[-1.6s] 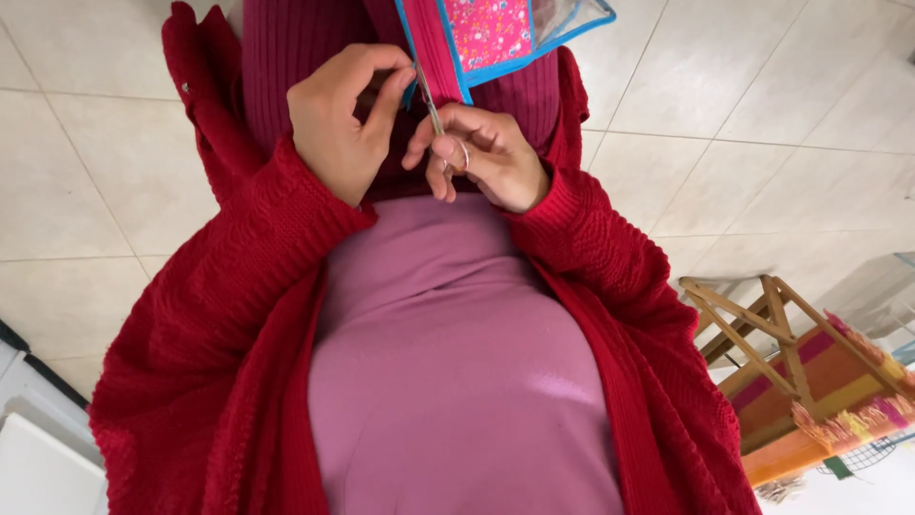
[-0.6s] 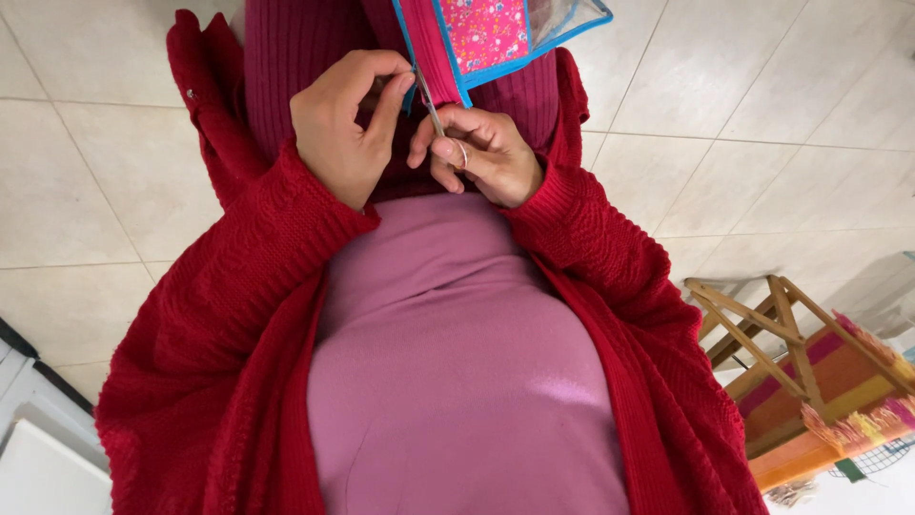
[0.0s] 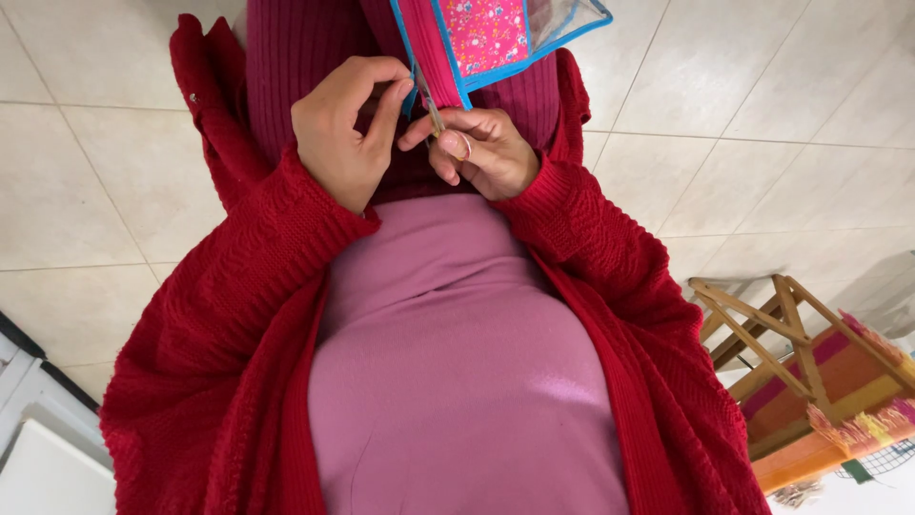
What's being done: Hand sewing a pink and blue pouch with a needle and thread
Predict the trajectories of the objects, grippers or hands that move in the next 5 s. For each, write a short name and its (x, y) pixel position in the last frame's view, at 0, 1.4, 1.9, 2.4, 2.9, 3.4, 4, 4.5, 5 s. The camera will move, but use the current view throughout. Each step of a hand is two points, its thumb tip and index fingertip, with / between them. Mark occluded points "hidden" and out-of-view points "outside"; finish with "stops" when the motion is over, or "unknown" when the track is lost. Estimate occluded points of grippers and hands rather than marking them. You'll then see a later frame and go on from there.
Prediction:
pink floral pouch with blue trim: (483, 34) (486, 39) (484, 39) (504, 22) (482, 22) (490, 23) stops
small metal scissors: (436, 122) (436, 123) (436, 124) (440, 61) (465, 30) (443, 100) (445, 104) stops
left hand: (402, 78)/(408, 85) (401, 81)/(407, 92) (398, 81)/(407, 88) (407, 62)/(392, 45) (399, 49)/(401, 51) (403, 45)/(410, 55) (404, 48)/(413, 56) stops
right hand: (442, 137)/(417, 135) (443, 140)/(418, 151) (447, 140)/(413, 152) (423, 83)/(419, 52) (439, 40)/(441, 11) (439, 124)/(417, 127) (442, 125)/(420, 133) (445, 126)/(423, 134) (452, 128)/(422, 136)

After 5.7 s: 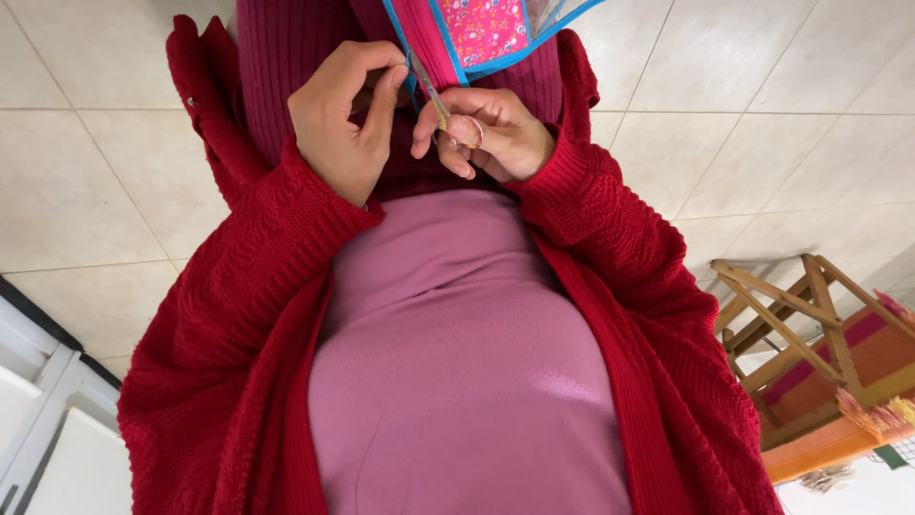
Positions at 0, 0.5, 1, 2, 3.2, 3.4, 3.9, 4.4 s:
small metal scissors: (439, 109) (438, 106) (441, 122) (440, 100) (440, 105) (442, 93) (439, 85) (439, 82)
left hand: (395, 63)/(405, 72) (394, 63)/(403, 72) (403, 46)/(401, 52) (399, 53)/(406, 60) (398, 55)/(402, 62) (398, 58)/(402, 64) stops
right hand: (452, 123)/(421, 134) (447, 119)/(419, 131) (429, 145)/(420, 130) (439, 116)/(420, 122) (447, 121)/(416, 128) (450, 108)/(419, 117) (448, 99)/(418, 111) (449, 94)/(420, 109)

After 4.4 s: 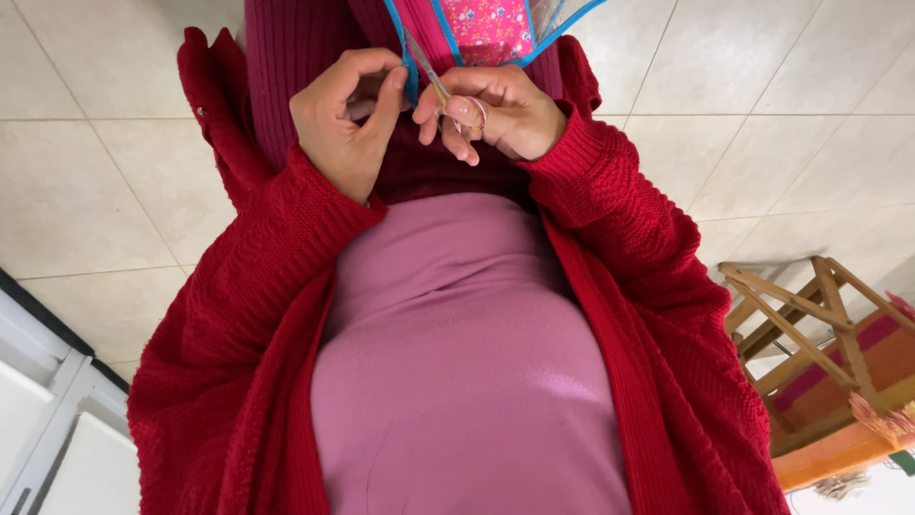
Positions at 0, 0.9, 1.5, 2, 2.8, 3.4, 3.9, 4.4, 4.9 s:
small metal scissors: (439, 90) (440, 63) (428, 78) (430, 67) (426, 87) (430, 85) stops
left hand: (400, 72)/(403, 76) (395, 24)/(385, 23) (374, 29)/(380, 34) (383, 3)/(374, 7) (372, 27)/(383, 33) (377, 27)/(385, 33) stops
right hand: (449, 102)/(421, 117) (426, 87)/(424, 79) (418, 98)/(409, 99) (420, 87)/(410, 92) (421, 109)/(403, 111) (424, 104)/(406, 109) (425, 102)/(405, 108) (426, 96)/(402, 103) (431, 96)/(406, 106)

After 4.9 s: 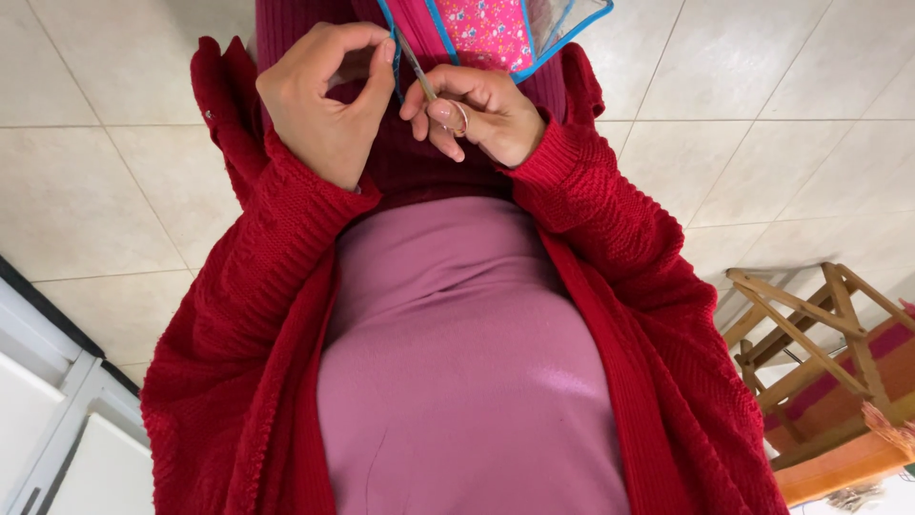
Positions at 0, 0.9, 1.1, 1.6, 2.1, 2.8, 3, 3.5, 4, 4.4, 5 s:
small metal scissors: (427, 90) (427, 29) (429, 24) (433, 95) (390, 263) (435, 79) (428, 84) (428, 79) stops
left hand: (381, 39)/(389, 47) (377, 22)/(373, 2) (366, 23)/(370, 25) (378, 18)/(377, 20) (380, 24)/(384, 31) (373, 28)/(376, 41) (376, 33)/(379, 45) (381, 43)/(380, 54) (378, 45)/(378, 54) (379, 47)/(383, 60) (378, 52)/(382, 62)
right hand: (431, 106)/(406, 116) (430, 50)/(429, 17) (425, 48)/(428, 9) (438, 107)/(422, 72) (393, 245)/(394, 242) (412, 111)/(403, 110) (404, 109)/(408, 119) (410, 93)/(410, 123) stops

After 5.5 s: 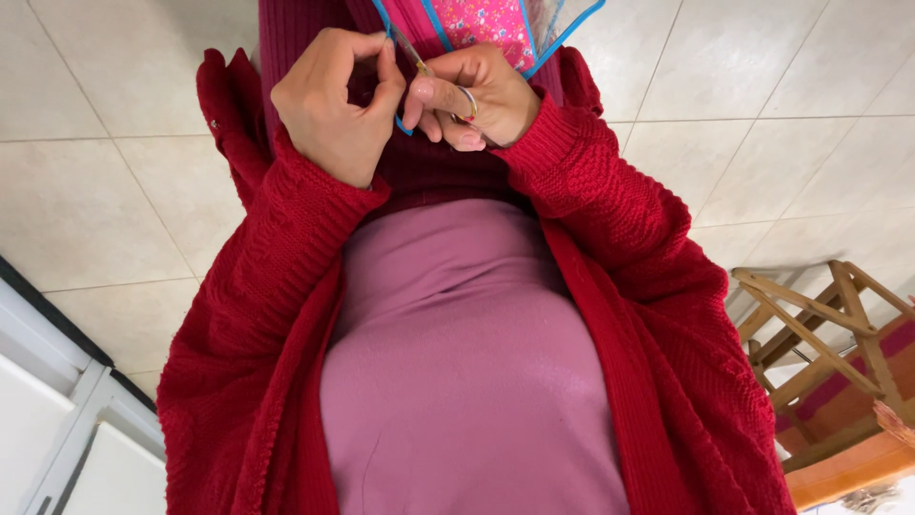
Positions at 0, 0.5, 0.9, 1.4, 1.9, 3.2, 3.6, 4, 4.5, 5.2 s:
pink floral pouch with blue trim: (478, 27) (476, 26) (476, 24) (481, 9) (482, 2) (471, 15) (472, 14) (473, 10) (475, 14) outside
small metal scissors: (426, 70) (425, 71) (424, 69) (452, 53) (457, 29) (418, 66) (419, 63) (417, 58) (416, 57) (439, 42)
left hand: (379, 46)/(382, 55) (380, 45)/(380, 58) (380, 43)/(378, 59) (382, 29)/(375, 34) (376, 4)/outside (368, 31)/(370, 40) (365, 30)/(368, 42) (370, 36)/(372, 45) (369, 39)/(369, 52) outside
right hand: (413, 82)/(409, 119) (417, 78)/(407, 119) (418, 78)/(405, 120) (410, 72)/(409, 72) (420, 12)/(417, 2) (400, 82)/(398, 117) (402, 75)/(400, 117) (399, 68)/(397, 112) (406, 63)/(397, 109) (398, 50)/(399, 25)

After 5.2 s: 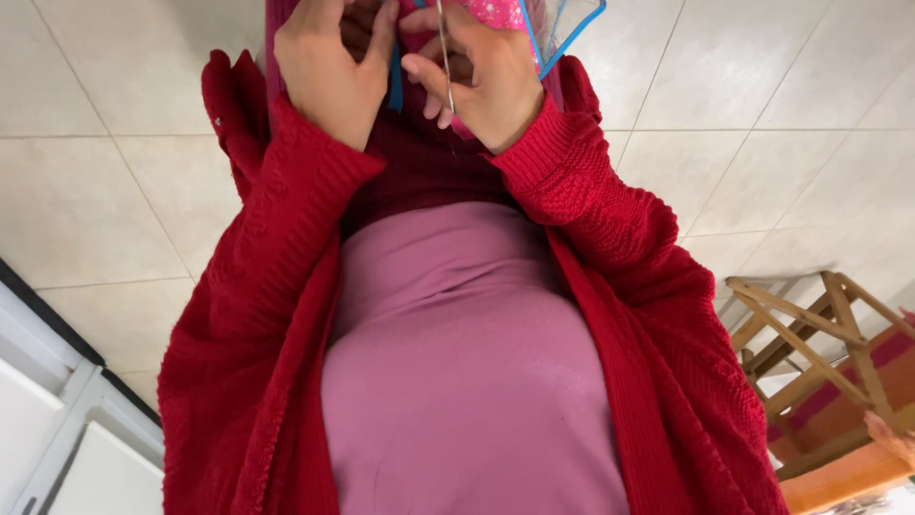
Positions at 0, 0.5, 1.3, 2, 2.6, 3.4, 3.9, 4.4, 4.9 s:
pink floral pouch with blue trim: (492, 14) (488, 15) (478, 25) (475, 27) (476, 25) (480, 11) (488, 7) (478, 18) (481, 28)
small metal scissors: (445, 54) (442, 53) (418, 78) (416, 76) (417, 74) (431, 63) (442, 42) (420, 82) (423, 92)
left hand: (383, 5)/(368, 7) (366, 11)/(365, 14) (374, 37)/(372, 43) (370, 42)/(373, 44) (370, 44)/(373, 47) (368, 15)/(368, 15) outside (358, 20)/(365, 26) (373, 34)/(380, 38)
right hand: (405, 61)/(406, 37) (404, 56)/(408, 40) (395, 96)/(397, 119) (400, 92)/(398, 118) (398, 91)/(401, 118) (384, 74)/(397, 63) (412, 19)/(408, 10) (385, 121)/(401, 83) (397, 123)/(402, 107)

